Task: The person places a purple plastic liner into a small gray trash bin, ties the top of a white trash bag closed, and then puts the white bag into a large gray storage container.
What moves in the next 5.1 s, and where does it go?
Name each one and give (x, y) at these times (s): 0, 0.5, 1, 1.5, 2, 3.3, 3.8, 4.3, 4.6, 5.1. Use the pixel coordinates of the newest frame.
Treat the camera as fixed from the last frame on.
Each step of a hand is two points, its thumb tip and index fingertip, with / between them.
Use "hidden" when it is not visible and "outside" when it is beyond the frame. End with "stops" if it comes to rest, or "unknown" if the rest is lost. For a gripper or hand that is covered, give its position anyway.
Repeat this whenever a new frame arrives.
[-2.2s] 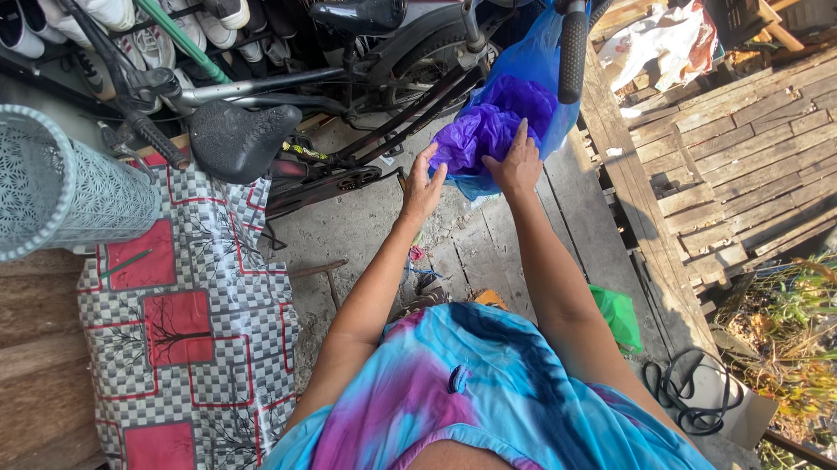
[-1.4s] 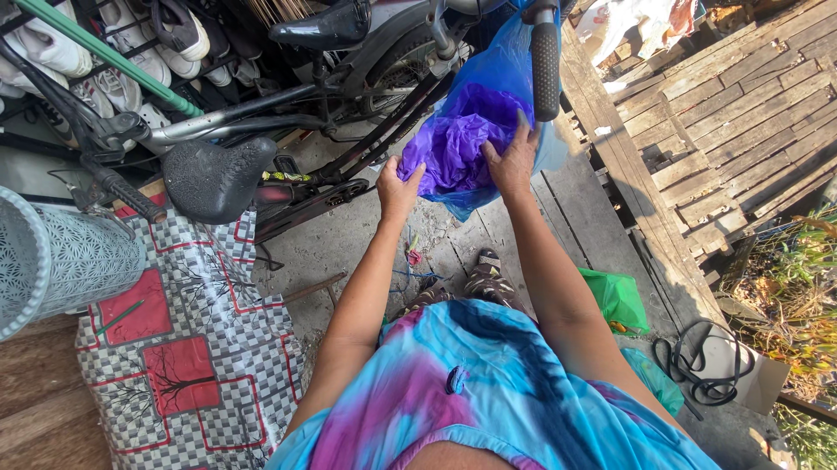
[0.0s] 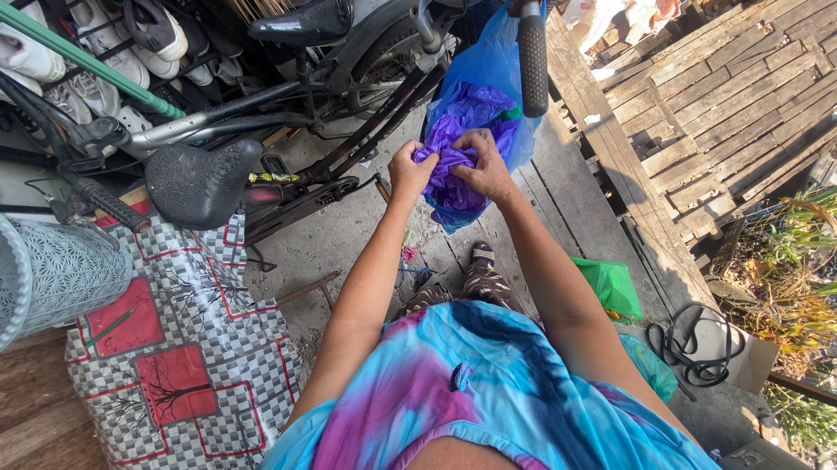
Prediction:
light purple plastic liner bag: (442, 146) (446, 148) (454, 139) (473, 130) (471, 129) (328, 190) (307, 250) (277, 288) (291, 303) (256, 363)
bunch of dark purple plastic bags: (467, 154) (464, 169) (461, 180) (500, 151) (500, 151) (439, 174) stops
left hand: (437, 155)/(427, 154) (437, 161)/(422, 148) (424, 157)/(416, 148) (449, 142)/(445, 131) (417, 143)/(422, 140) (280, 238)/(285, 216) (248, 299)/(269, 275) (292, 303)/(229, 340) (248, 366)/(243, 365) (255, 420)/(206, 412)
right hand: (454, 171)/(457, 145) (468, 135)/(498, 111) (472, 159)/(474, 138) (462, 195)/(462, 183) (462, 191)/(463, 161) (419, 201)/(435, 151) (338, 214)/(333, 203) (324, 268)/(320, 257) (327, 227)/(316, 219) (301, 306)/(285, 325)

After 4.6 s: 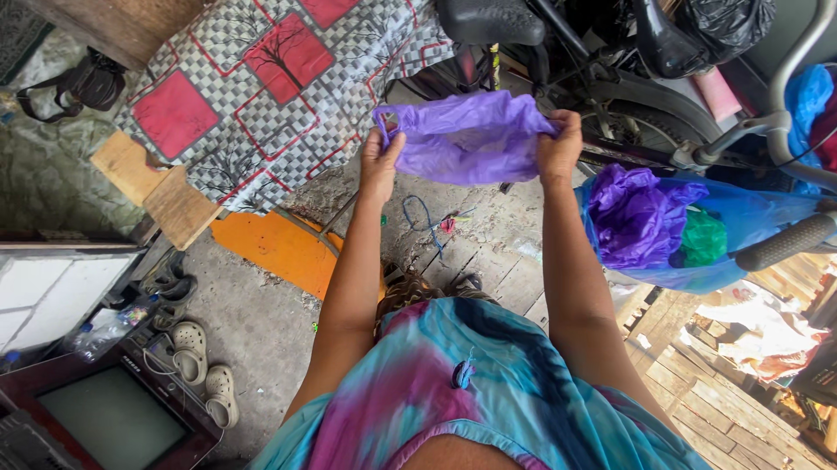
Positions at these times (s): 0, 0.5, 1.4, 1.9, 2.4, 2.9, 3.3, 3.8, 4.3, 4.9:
light purple plastic liner bag: (466, 137) (401, 138) (349, 109) (326, 90) (285, 71) outside outside outside (256, 25) (232, 51)
left hand: (404, 131)/(398, 127) (353, 164)/(348, 119) (281, 110)/(289, 109) (295, 130)/(290, 122) (202, 74)/(218, 63) outside outside outside outside (214, 70)/(188, 37)
right hand: (538, 131)/(547, 116) (461, 147)/(444, 143) (394, 105)/(395, 87) (349, 82)/(350, 52) (339, 20)/(345, 11) outside outside outside outside outside

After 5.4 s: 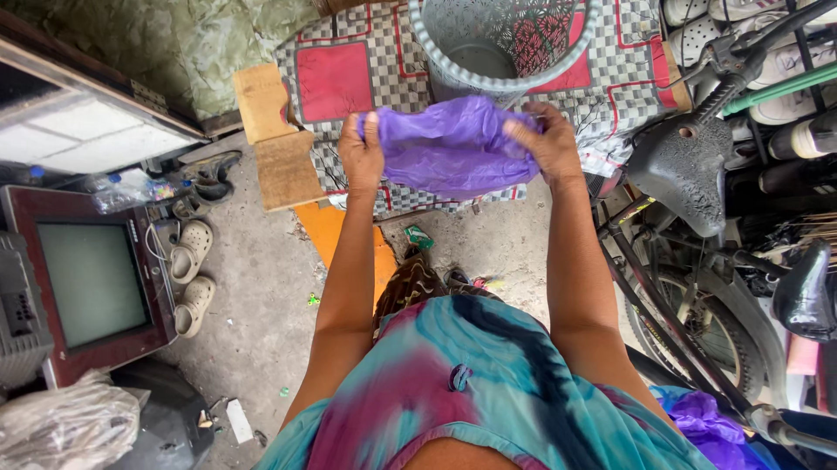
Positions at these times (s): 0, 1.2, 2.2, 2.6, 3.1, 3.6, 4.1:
light purple plastic liner bag: (452, 148) (283, 233) (190, 312) (99, 280) (193, 318) (250, 264) (354, 181)
left hand: (381, 113)/(379, 125) (235, 272)/(205, 244) (154, 351)/(127, 336) (150, 355)/(118, 338) (176, 336)/(90, 330) (220, 280)/(163, 279) (321, 195)/(314, 176)
right hand: (509, 128)/(524, 107) (345, 187)/(330, 176) (221, 272)/(222, 246) (212, 296)/(207, 276) (247, 306)/(229, 259) (301, 233)/(306, 200) (398, 162)/(398, 128)

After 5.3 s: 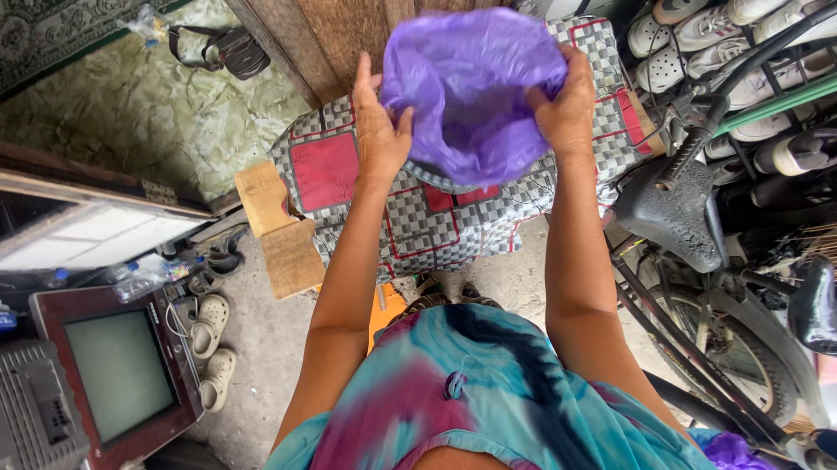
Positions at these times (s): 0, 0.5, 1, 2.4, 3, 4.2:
light purple plastic liner bag: (473, 95) (457, 97) (471, 82) (458, 109) (464, 107) (446, 99)
left hand: (416, 108)/(367, 59) (378, 110)/(385, 86) (448, 54)/(454, 32) (382, 96)/(372, 93) (375, 108)/(369, 81) (413, 146)/(402, 131)
right hand: (528, 75)/(558, 40) (538, 61)/(542, 51) (535, 36)/(530, 14) (531, 66)/(534, 71) (567, 109)/(546, 98) (538, 74)/(554, 74)

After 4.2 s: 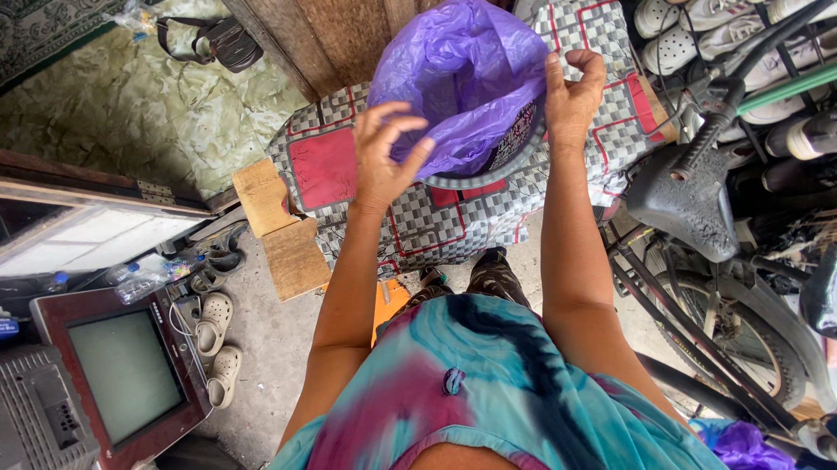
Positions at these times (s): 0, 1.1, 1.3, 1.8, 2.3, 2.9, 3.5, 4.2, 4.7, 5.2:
light purple plastic liner bag: (458, 84) (489, 93) (493, 93) (488, 88) (477, 98) (457, 99) (442, 107) (448, 100) (449, 90) (444, 93)
small gray perforated trash bin: (462, 104) (462, 104) (462, 104) (462, 104) (462, 104) (454, 101) (443, 108) (448, 99) stops
left hand: (424, 135)/(412, 119) (523, 174)/(511, 165) (531, 181)/(524, 172) (524, 183)/(522, 167) (519, 206)/(510, 196) (405, 152)/(393, 112) (358, 121)/(353, 116) (386, 87)/(373, 61) (448, 129)/(418, 116) (441, 137)/(424, 125)
right hand: (553, 55)/(571, 56) (581, 83)/(568, 98) (575, 87)/(558, 95) (574, 94)/(569, 101) (539, 117)/(538, 118) (533, 88)/(527, 86) (518, 68)/(507, 66) (525, 46)/(534, 41) (484, 119)/(477, 97) (483, 101)/(457, 91)

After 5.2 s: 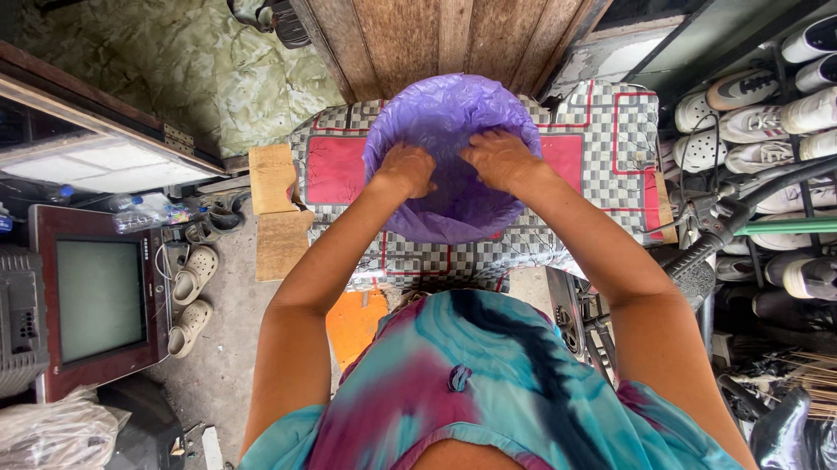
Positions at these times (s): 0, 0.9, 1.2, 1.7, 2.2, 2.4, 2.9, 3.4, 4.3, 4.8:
light purple plastic liner bag: (451, 157) (443, 163) (435, 170) (431, 177) (437, 168) (436, 174) (438, 189) (432, 191) (406, 207) (344, 258)
small gray perforated trash bin: (451, 158) (443, 164) (435, 171) (433, 175) (433, 175) (433, 175) (438, 190) (433, 192) (407, 206) (346, 255)
left hand: (435, 198)/(424, 179) (357, 167)/(340, 153) (346, 174)/(342, 159) (391, 171)/(390, 156) (395, 209)/(395, 195) (411, 221)/(403, 205) (388, 197)/(360, 149) (368, 220)/(322, 202) (389, 264)/(344, 252) (334, 321)/(290, 307)
right hand: (484, 178)/(465, 159) (504, 128)/(508, 89) (509, 143)/(512, 113) (473, 179)/(473, 138) (464, 222)/(479, 191) (456, 211)/(464, 183) (529, 158)/(510, 142) (563, 163)/(517, 138) (507, 155)/(459, 154) (445, 195)/(401, 193)

